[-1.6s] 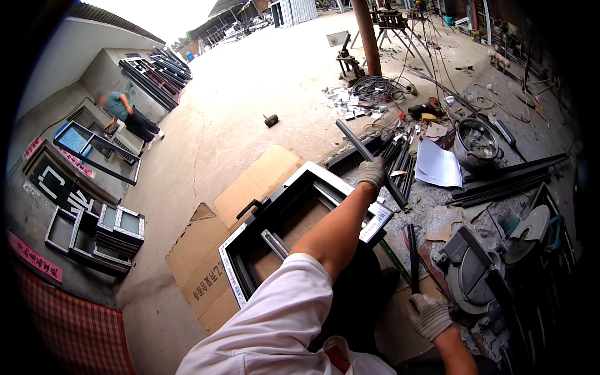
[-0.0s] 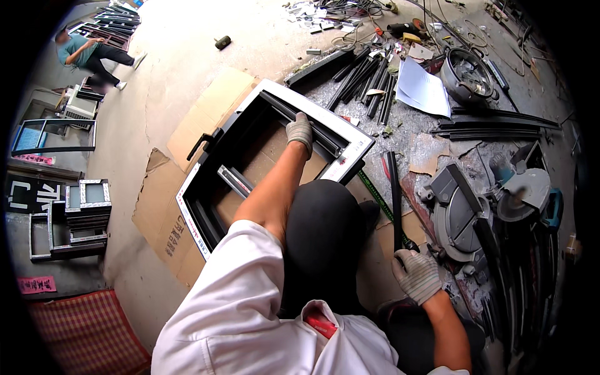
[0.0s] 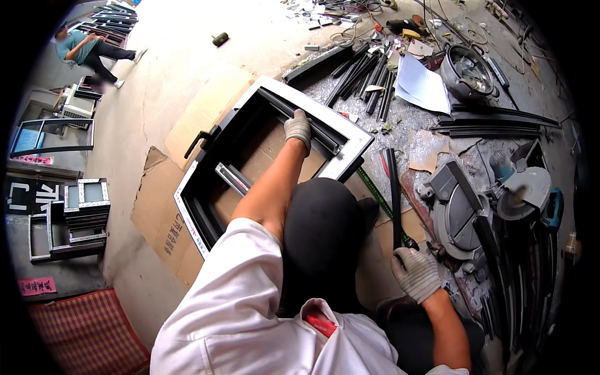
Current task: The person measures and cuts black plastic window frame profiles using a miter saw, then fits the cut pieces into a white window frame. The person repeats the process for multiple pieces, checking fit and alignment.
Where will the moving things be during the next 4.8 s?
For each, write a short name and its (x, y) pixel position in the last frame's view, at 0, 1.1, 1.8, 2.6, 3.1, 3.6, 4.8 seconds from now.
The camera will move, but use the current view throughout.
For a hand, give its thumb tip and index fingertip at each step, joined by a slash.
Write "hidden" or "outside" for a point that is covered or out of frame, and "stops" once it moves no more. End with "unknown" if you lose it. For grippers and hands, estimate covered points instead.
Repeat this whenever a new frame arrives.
black plastic profile strip: (300, 119) (293, 126) (290, 128) (292, 130) (296, 125) (298, 125) (302, 125)
left hand: (298, 110)/(309, 120) (292, 115)/(301, 124) (291, 120)/(297, 129) (289, 117)/(299, 126) (292, 112)/(302, 120) (292, 107)/(299, 120) (286, 102)/(297, 116)
right hand: (395, 259)/(399, 256) (390, 261)/(394, 255) (397, 261)/(399, 255) (394, 260)/(398, 256) (396, 259)/(399, 254) (396, 260)/(400, 256) (341, 142)/(360, 121)

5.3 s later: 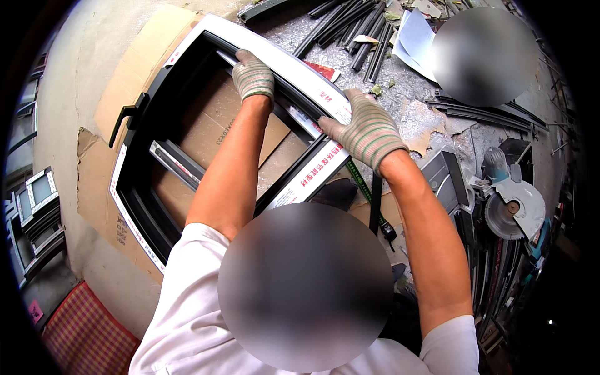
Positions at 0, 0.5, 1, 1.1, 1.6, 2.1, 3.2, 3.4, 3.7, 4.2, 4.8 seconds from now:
black plastic profile strip: (265, 77) (261, 74) (260, 71) (261, 73) (267, 79) (272, 82) (269, 80) (270, 77) (272, 87) (276, 89) (281, 92)
left hand: (240, 49)/(257, 65) (231, 46)/(248, 63) (254, 33)/(246, 54) (255, 32)/(247, 52) (290, 63)/(284, 83) (321, 95)/(313, 108) (250, 71)/(275, 84) (246, 74)/(271, 81) (264, 68)/(280, 79) (260, 68)/(273, 75) (259, 64)/(275, 75)
right hand: (323, 123)/(347, 98) (323, 120)/(351, 98) (325, 119)/(352, 104) (325, 117)/(350, 103) (380, 212)/(381, 208) (368, 253)/(368, 249) (323, 118)/(342, 100) (320, 125)/(341, 101) (333, 110)/(347, 93) (338, 134)/(333, 123) (332, 132)/(340, 128)

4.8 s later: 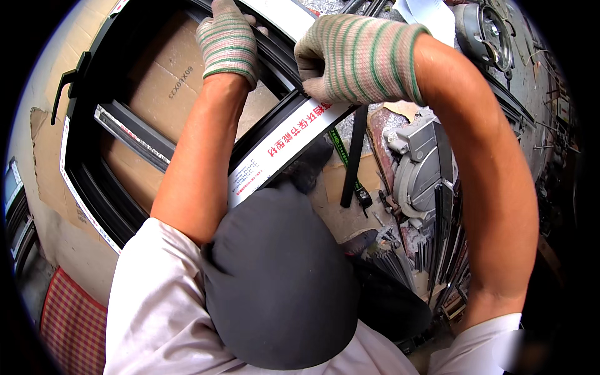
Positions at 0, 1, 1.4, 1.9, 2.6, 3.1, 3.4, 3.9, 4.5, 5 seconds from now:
black plastic profile strip: (247, 32) (247, 35) (248, 36) (249, 33) (246, 34) (229, 37) (207, 46) (223, 27) (213, 30) (218, 27)
black plastic profile strip: (356, 150) (356, 150) (356, 150) (356, 150) (356, 150) (356, 150) (356, 150) (406, 158) (437, 209) (480, 336)
left hand: outside/(241, 11) outside/(238, 13) outside/(242, 18) (213, 1)/(240, 19) (214, 0)/(235, 12) (210, 7)/(225, 18) (220, 20)/(229, 46) (228, 16)/(233, 37) (234, 30)/(244, 47) (252, 37)/(259, 57)
right hand: (315, 85)/(326, 81) (344, 70)/(349, 55) (315, 92)/(311, 82) (334, 123)/(335, 114) (318, 91)/(322, 81) (377, 138)/(379, 137) (341, 170)/(358, 158) (340, 152)/(353, 147) (354, 158)/(365, 153) (376, 202)/(383, 189)

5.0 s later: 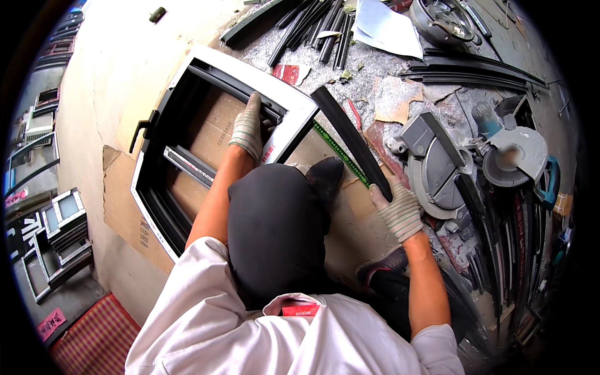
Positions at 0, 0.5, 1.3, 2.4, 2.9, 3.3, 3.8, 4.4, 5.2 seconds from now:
black plastic profile strip: (236, 90) (239, 92) (245, 94) (249, 96) (262, 91) (265, 89) (248, 97) (242, 91) hidden
black plastic profile strip: (367, 164) (319, 137) (326, 120) (334, 119) (351, 119) (353, 127) (351, 112) (364, 167) (363, 186)
left hand: (256, 92)/(265, 104) (261, 94)/(277, 103) (264, 92)/(276, 106) (263, 91)/(275, 109) (268, 90)/(283, 105) (268, 92)/(281, 108) (260, 91)/(275, 105) (257, 91)/(273, 105) (231, 94)/(239, 107)
right hand: (372, 188)/(383, 181) (383, 172)/(399, 169) (398, 147)/(413, 143) (382, 127)/(413, 153) (384, 128)/(420, 148) (391, 141)/(424, 142) (414, 138)/(434, 153) (394, 213)/(400, 222) (355, 238)/(360, 234)

